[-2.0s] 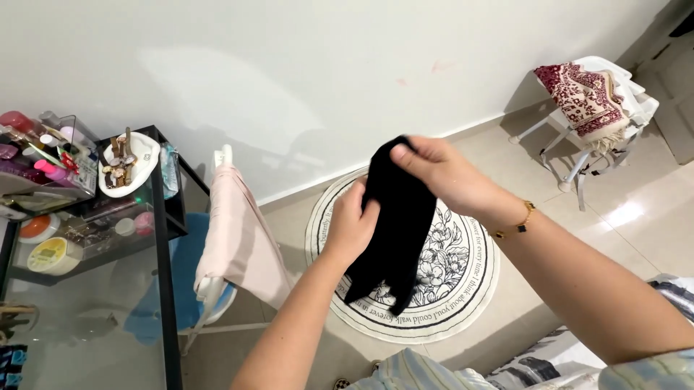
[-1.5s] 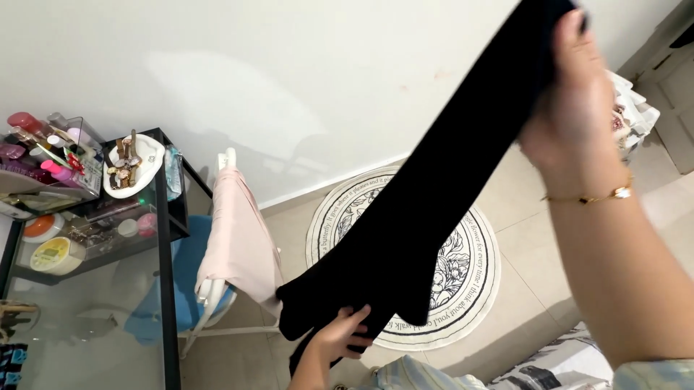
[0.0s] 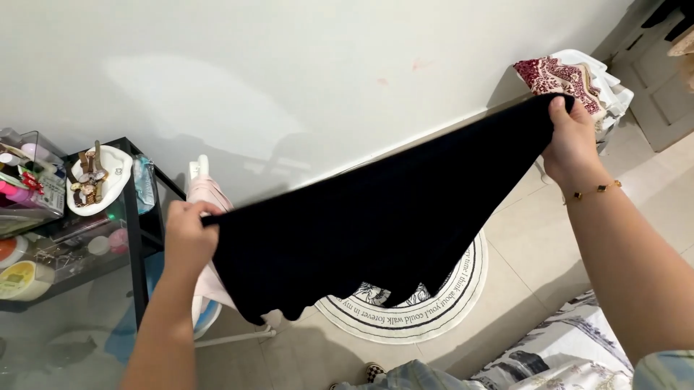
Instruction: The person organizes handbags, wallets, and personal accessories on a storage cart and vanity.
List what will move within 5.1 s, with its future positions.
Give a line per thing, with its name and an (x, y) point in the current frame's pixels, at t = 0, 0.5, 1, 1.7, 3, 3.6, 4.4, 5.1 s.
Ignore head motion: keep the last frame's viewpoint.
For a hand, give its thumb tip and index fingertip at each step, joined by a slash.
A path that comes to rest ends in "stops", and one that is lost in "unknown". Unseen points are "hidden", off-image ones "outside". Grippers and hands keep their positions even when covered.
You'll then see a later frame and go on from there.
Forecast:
black cloth: (374, 222) (399, 203) (395, 234) (382, 214) (360, 266) (347, 251) (324, 258) (313, 230)
left hand: (217, 225)/(218, 212) (189, 237)/(189, 229) (253, 216)/(248, 222) (228, 198)/(235, 186) (370, 202)/(361, 178) (323, 200)/(310, 195) (271, 282)/(315, 271) (244, 215)/(256, 211)
right hand: (556, 97)/(540, 95) (544, 54)/(522, 48) (548, 106)/(532, 107) (567, 104)/(554, 96) (377, 191)/(365, 186) (380, 244)/(378, 238) (389, 230)/(358, 266) (397, 159)/(395, 181)

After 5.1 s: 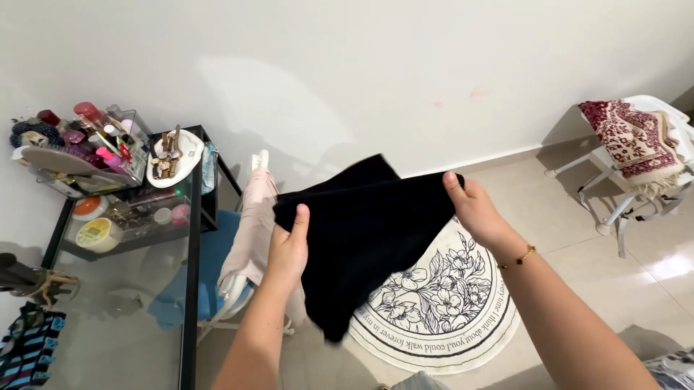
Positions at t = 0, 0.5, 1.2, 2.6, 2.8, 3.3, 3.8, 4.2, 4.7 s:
black cloth: (358, 233) (359, 307) (334, 270) (240, 212) (241, 210) (232, 188) (226, 171) (225, 173) (240, 174)
left hand: (301, 207)/(309, 206) (322, 286)/(335, 287) (319, 299)/(306, 274) (254, 279)/(238, 249) (254, 284)/(237, 251) (261, 254)/(241, 226) (266, 228)/(243, 210) (266, 238)/(241, 211) (275, 231)/(275, 224)
right hand: (450, 179)/(443, 201) (406, 282)/(400, 282) (372, 234)/(362, 214) (250, 264)/(246, 239) (247, 266)/(242, 238) (248, 235)/(240, 213) (250, 215)/(241, 195) (253, 218)/(242, 199) (288, 236)/(284, 228)

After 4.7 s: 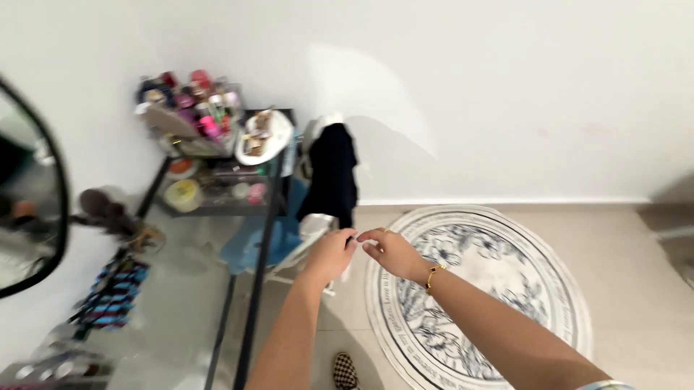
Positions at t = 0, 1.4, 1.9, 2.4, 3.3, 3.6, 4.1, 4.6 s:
left hand: (354, 240)/(354, 232) outside outside outside unknown
right hand: (366, 249)/(361, 239) outside outside outside unknown

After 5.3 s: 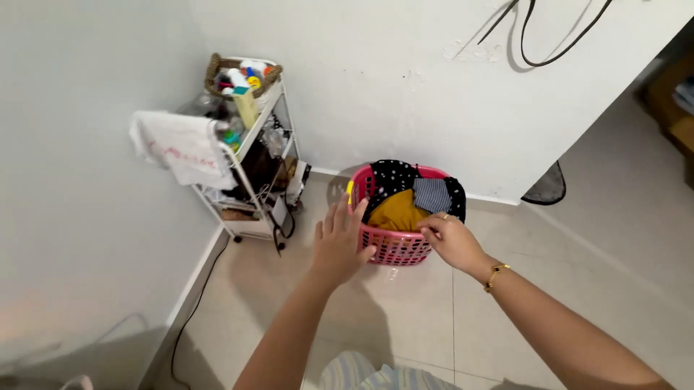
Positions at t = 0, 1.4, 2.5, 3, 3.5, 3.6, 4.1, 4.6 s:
pink laundry basket with clothes: (403, 213) (404, 201) (368, 201) stops
pale grey headbands: hidden hidden (271, 165) (271, 165) (260, 164) (261, 165) (280, 163) (303, 187)
left hand: (372, 250)/(362, 201) (382, 223)/(382, 222) (306, 224)/(300, 211) (281, 233)/(266, 215) (294, 217)/(286, 207) (290, 217)/(283, 210) (302, 222)/(297, 218) (299, 225)/(294, 219)
right hand: (421, 234)/(417, 232) (429, 230)/(428, 227) (365, 224)/(360, 205) (313, 210)/(305, 200) (272, 160)/(271, 149) (266, 159)/(268, 148) (276, 147)/(275, 146) (302, 171)/(299, 170)

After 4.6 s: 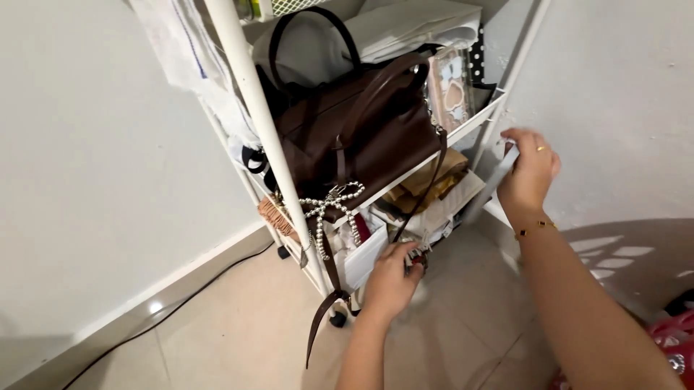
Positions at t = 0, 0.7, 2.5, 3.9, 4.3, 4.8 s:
white rolling storage cart: (369, 125) (369, 125) (369, 125) (376, 112) (368, 113) (361, 102)
pale grey headbands: (493, 182) (393, 226) (281, 216) hidden hidden hidden
left hand: (419, 266)/(416, 244) (354, 250)/(350, 253) (299, 204)/(268, 212) (395, 207)/(384, 178) (388, 188)/(369, 178) (416, 199)/(414, 152)
right hand: (513, 147)/(507, 140) (423, 203)/(411, 196) (310, 240)/(314, 226) (420, 183)/(405, 174) (402, 177)/(380, 162) (463, 146)/(454, 129)

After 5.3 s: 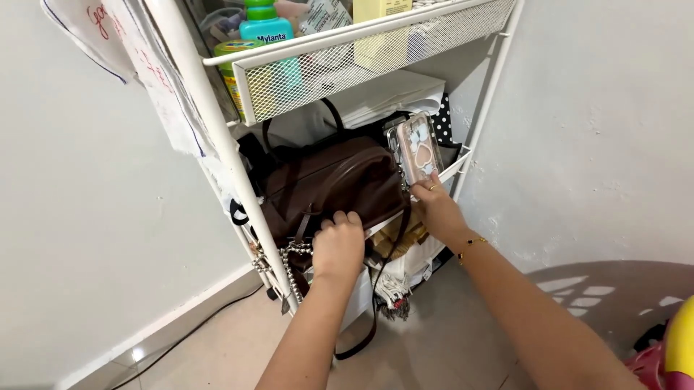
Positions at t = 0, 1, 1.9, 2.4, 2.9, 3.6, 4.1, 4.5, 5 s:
white rolling storage cart: (336, 163) (365, 146) (387, 145) (392, 147) (421, 146) stops
stack of phone cases: (416, 149) (416, 149) (416, 149) (416, 149) (410, 151) (408, 151) (412, 150) (456, 122) (435, 200)
left hand: (354, 232)/(347, 228) (360, 230)/(333, 227) (346, 238)/(332, 228) (342, 236)/(330, 227) (399, 194)/(382, 180) (392, 147)/(353, 141) (419, 165)/(386, 150) (455, 139)/(408, 111) (429, 201)/(420, 192)
right hand: (415, 205)/(411, 193) (407, 199)/(408, 197) (415, 190)/(411, 190) (405, 192)/(405, 193) (411, 138)/(414, 121) (417, 138)/(417, 129) (419, 158)/(405, 132) (454, 129)/(445, 89) (414, 117)/(407, 86)

